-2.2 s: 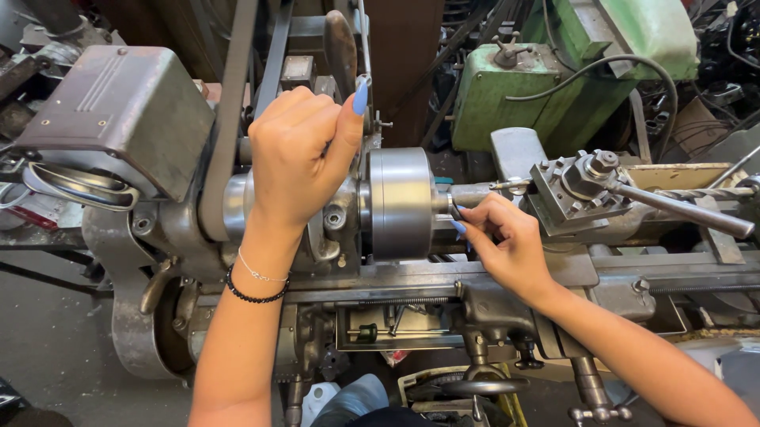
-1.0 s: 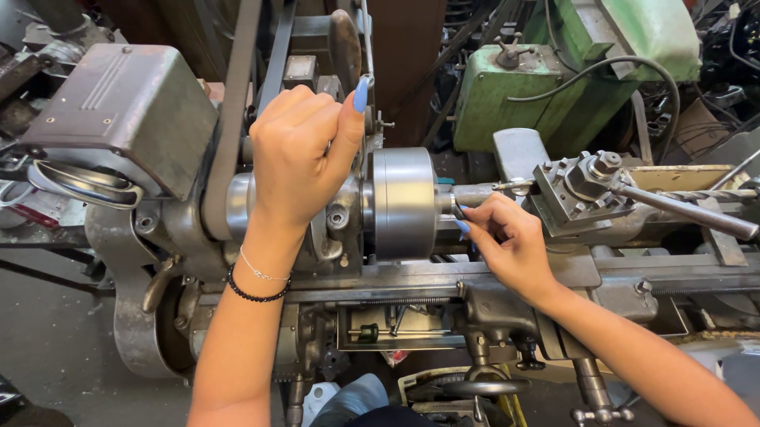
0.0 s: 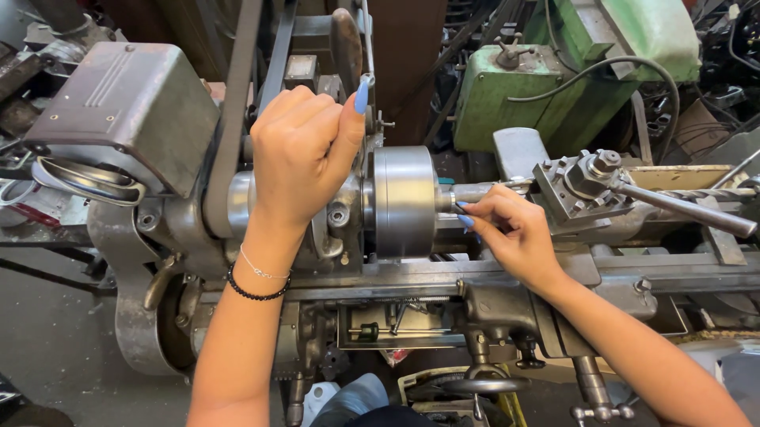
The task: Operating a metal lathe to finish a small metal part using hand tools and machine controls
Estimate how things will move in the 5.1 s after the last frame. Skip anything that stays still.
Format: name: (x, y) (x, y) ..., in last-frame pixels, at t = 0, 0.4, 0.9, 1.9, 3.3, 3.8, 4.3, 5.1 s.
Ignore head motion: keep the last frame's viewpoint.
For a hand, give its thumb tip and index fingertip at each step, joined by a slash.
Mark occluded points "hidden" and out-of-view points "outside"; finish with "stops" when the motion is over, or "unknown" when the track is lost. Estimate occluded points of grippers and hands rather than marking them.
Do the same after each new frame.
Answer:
left hand: (357, 101)/(322, 156) (356, 100)/(324, 157) (357, 101)/(324, 156) (358, 101)/(326, 156) (360, 104)/(326, 157) (361, 103)/(325, 157) (360, 101)/(326, 154) (367, 113)/(338, 159)

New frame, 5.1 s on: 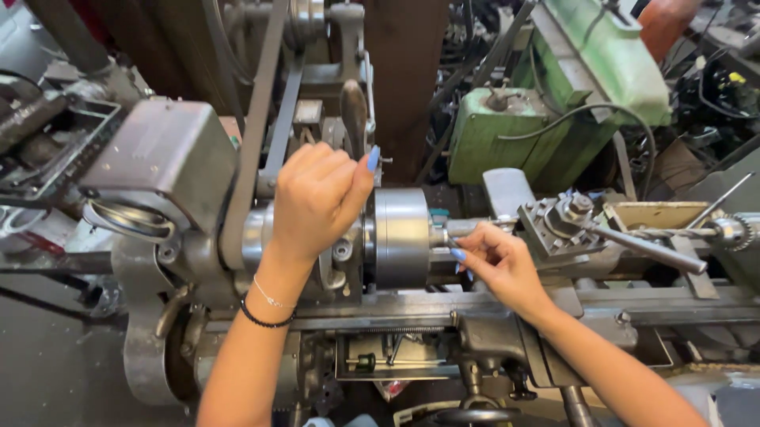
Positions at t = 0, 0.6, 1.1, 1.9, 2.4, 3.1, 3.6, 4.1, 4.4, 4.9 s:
left hand: (372, 161)/(346, 198) (376, 169)/(345, 210) (371, 162)/(350, 208) (385, 170)/(351, 206) (398, 190)/(376, 208) (399, 191)/(382, 204) (395, 184)/(375, 205) (393, 179)/(374, 201) stops

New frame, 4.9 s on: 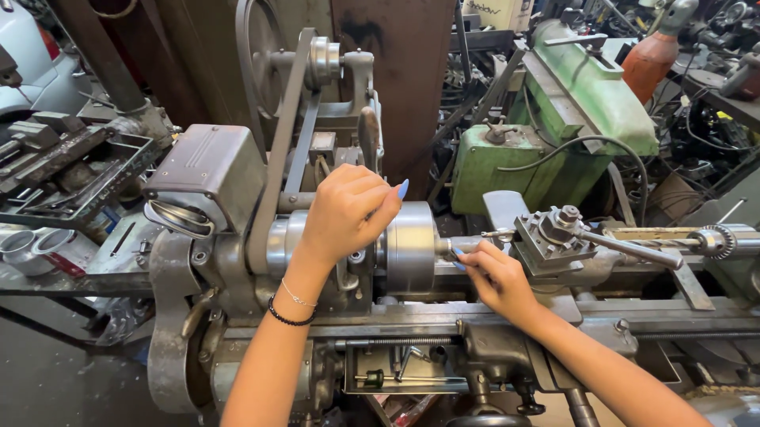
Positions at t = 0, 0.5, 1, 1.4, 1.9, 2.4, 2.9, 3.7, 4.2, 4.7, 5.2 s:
right hand: (467, 264)/(463, 265) (465, 264)/(462, 265) (467, 262)/(462, 260) (467, 254)/(465, 247) (465, 254)/(461, 247) stops

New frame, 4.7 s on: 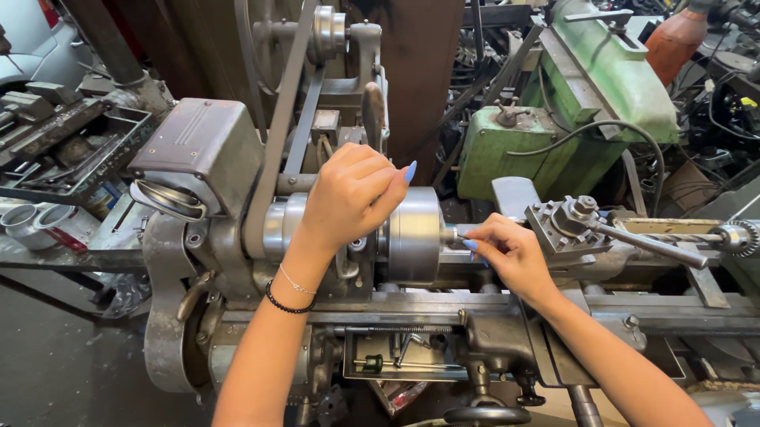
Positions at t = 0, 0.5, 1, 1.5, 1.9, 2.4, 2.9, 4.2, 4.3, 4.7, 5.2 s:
small dark piece of emery cloth: (461, 238) (461, 239) (461, 238) (461, 236) (461, 236) (462, 239) (461, 242) (470, 238) (483, 231) (483, 228) (426, 203)
left hand: (408, 172)/(393, 191) (407, 169)/(390, 190) (407, 170)/(391, 191) (408, 172)/(393, 191) (408, 170)/(392, 191) (408, 170)/(391, 191) (405, 169)/(390, 191) (404, 172)/(390, 191) (403, 172)/(389, 191) (417, 189)/(408, 194) (414, 208)/(409, 200)
right hand: (468, 241)/(466, 239) (467, 242)/(465, 239) (467, 242)/(464, 239) (467, 241)/(464, 236) (467, 238)/(464, 233) (466, 244)/(464, 240) (468, 246)/(465, 244) (490, 256)/(475, 246) (501, 252)/(485, 240) (494, 239)/(494, 226) (440, 222)/(443, 202)

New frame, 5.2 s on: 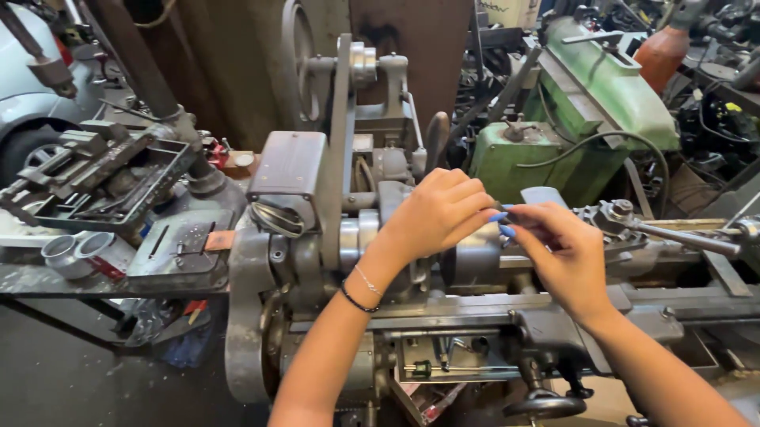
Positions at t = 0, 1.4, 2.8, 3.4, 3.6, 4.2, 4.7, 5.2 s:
small dark piece of emery cloth: (500, 211) (514, 235) stops
left hand: (496, 216)/(486, 209) (483, 199)/(454, 218) (474, 193)/(451, 220) (479, 193)/(450, 220) stops
right hand: (510, 228)/(512, 210) (520, 245)/(520, 238) (515, 250)/(516, 244) stops

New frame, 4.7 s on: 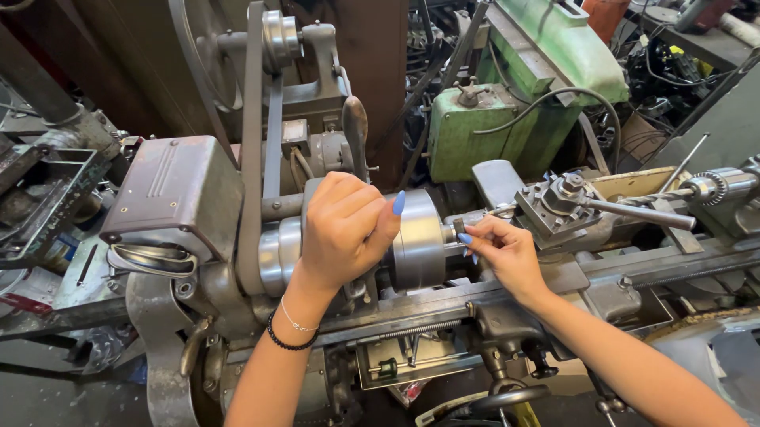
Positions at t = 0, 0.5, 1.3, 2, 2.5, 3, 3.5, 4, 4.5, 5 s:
small dark piece of emery cloth: (460, 228) (459, 227) (457, 227) (457, 228) (458, 227) (458, 228) (458, 229) (457, 235) (518, 208) (487, 273)
left hand: (401, 199)/(376, 231) (401, 197)/(376, 230) (401, 198)/(376, 230) (400, 197)/(376, 230) (399, 197)/(375, 230) (399, 196)/(377, 229) (399, 197)/(377, 229) (397, 197)/(375, 228) (396, 195)/(373, 225) (298, 206)/(283, 196)
right hand: (463, 236)/(465, 235) (464, 237)/(465, 235) (464, 237)/(465, 234) (463, 237)/(463, 234) (465, 239)/(465, 236) (464, 238)/(465, 236) (465, 239)/(466, 236) (463, 244)/(465, 245) (524, 219)/(534, 214) (499, 294)/(503, 254)

